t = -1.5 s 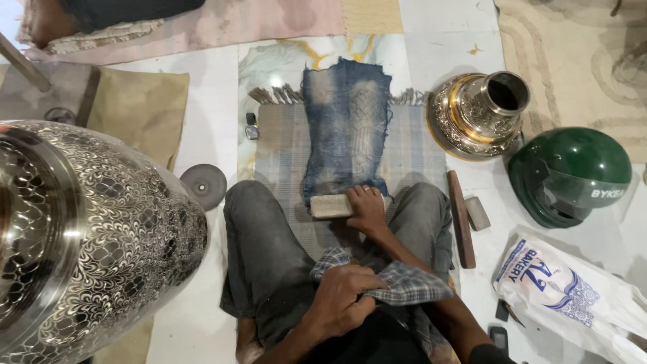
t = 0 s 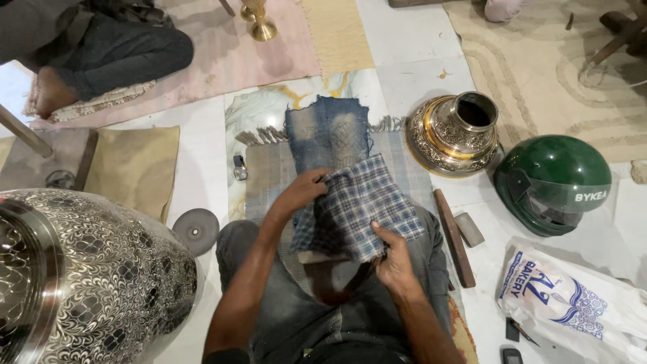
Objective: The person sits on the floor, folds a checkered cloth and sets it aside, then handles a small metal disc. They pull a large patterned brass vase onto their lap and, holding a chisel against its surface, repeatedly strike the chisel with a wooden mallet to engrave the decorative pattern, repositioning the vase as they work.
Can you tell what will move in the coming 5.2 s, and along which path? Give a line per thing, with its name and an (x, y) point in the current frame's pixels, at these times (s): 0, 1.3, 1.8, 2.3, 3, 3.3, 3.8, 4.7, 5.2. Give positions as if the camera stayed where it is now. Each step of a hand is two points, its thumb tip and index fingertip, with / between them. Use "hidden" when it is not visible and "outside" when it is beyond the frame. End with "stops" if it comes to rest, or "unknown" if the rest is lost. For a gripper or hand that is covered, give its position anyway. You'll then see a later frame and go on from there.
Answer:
blue checkered cloth: (356, 209) (349, 225) (370, 198) (371, 208) (347, 172) (340, 188) (339, 232) (337, 232) (343, 229)
left hand: (331, 186)/(341, 168) (334, 194)/(338, 200) (354, 218)/(355, 226) (374, 237)/(361, 208) (261, 157)/(265, 155) (252, 226)/(256, 217) (318, 280)/(308, 272) (319, 294)/(309, 285) (318, 275)/(317, 235)
right hand: (377, 221)/(370, 217) (365, 216)/(381, 207) (376, 212)/(382, 205) (368, 224)/(374, 230) (444, 149)/(443, 145) (428, 190)/(429, 179) (387, 258)/(385, 253) (344, 283)/(347, 275) (355, 267)/(352, 232)

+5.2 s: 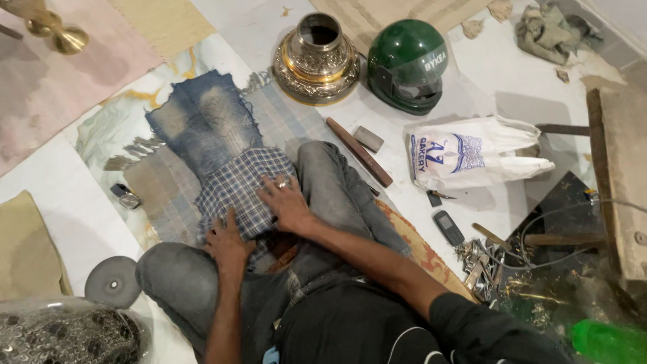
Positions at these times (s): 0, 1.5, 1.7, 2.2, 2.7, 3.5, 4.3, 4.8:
round grey disc: (113, 284) (113, 284) (113, 284) (113, 284) (113, 284) (113, 284) (105, 271) (105, 262)
long wooden mallet stick: (359, 152) (359, 152) (359, 152) (359, 152) (359, 152) (359, 152) (359, 152) (351, 140)
small metal chisel: (372, 190) (372, 190) (372, 190) (372, 190) (372, 190) (362, 184) (352, 176) (390, 182)
left hand: (252, 246)/(231, 212) (259, 237)/(233, 206) (254, 230)/(231, 206) (213, 268)/(184, 266) (251, 239)/(231, 215) (262, 221)/(247, 205) (125, 237)/(107, 281) (152, 255)/(108, 284)
right hand: (277, 220)/(256, 191) (384, 227)/(387, 217) (393, 220)/(399, 220) (298, 210)/(290, 181) (273, 219)/(252, 200) (361, 179)/(362, 169) (339, 168)/(334, 164) (345, 154)/(362, 139)

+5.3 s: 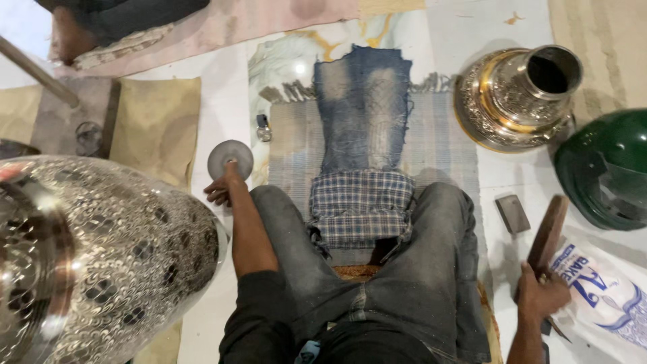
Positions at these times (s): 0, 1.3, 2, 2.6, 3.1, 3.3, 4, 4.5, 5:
round grey disc: (231, 162) (481, 193) (464, 187) stops
long wooden mallet stick: (543, 246) (535, 267) stops
small metal chisel: (554, 326) (495, 265) (490, 204) (481, 207) (478, 207) (478, 208) (478, 193) (481, 186) (476, 210)
left hand: (232, 154)/(208, 190) (494, 178)/(492, 161) (459, 195)/(482, 160) (466, 198)/(473, 148) (453, 204)/(471, 164) (453, 204)/(468, 164) (455, 184)/(472, 155) (461, 179)/(472, 157) (462, 178)/(471, 156)
right hand: (522, 256)/(540, 257) (503, 257)/(508, 248) (498, 189)/(502, 181) (486, 195)/(492, 184) (484, 192)/(488, 182) (483, 195)/(487, 186) (483, 181)/(485, 179) stops

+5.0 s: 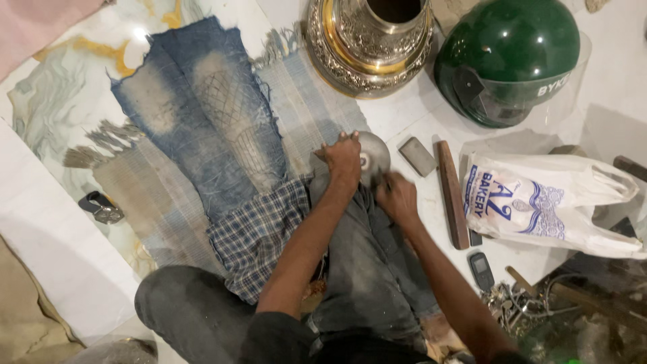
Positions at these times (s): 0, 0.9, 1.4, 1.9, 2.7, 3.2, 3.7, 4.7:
small metal chisel: (384, 182) (384, 185) (378, 160) (376, 155) (378, 151) (385, 177) (388, 194) (380, 159)

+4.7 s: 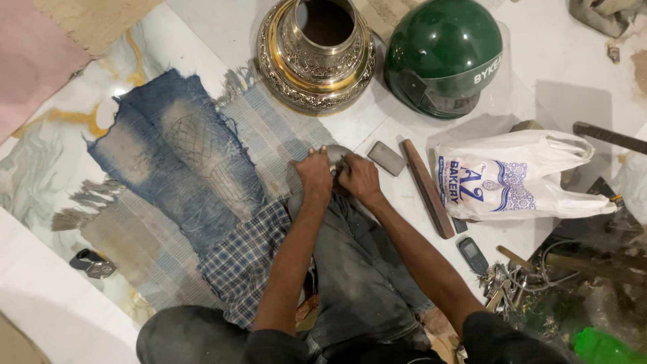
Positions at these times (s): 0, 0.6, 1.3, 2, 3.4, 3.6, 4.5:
small metal chisel: (346, 165) (359, 192) (344, 158) (351, 179) (344, 162) (360, 194) (357, 188)

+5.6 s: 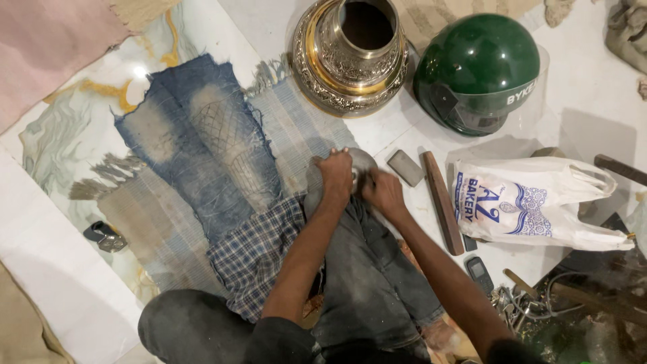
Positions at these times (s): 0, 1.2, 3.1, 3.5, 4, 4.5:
round grey disc: (357, 172) (356, 168) (354, 177) (355, 176) (356, 186) (354, 200)
small metal chisel: (369, 180) (365, 169) hidden hidden hidden (353, 219)
green motorcycle helmet: (477, 73) (477, 73) (482, 76) (506, 88) (546, 141) (540, 162)
left hand: (350, 167)/(345, 155) (349, 167)/(344, 155) (305, 147)/(297, 138) (348, 158)/(349, 159) (362, 188)/(349, 162) (370, 211)/(362, 195)
right hand: (363, 175)/(366, 172) (362, 172)/(364, 171) (400, 74)/(407, 60) (431, 66)/(450, 42) (470, 120)/(477, 101) (401, 231)/(393, 224)

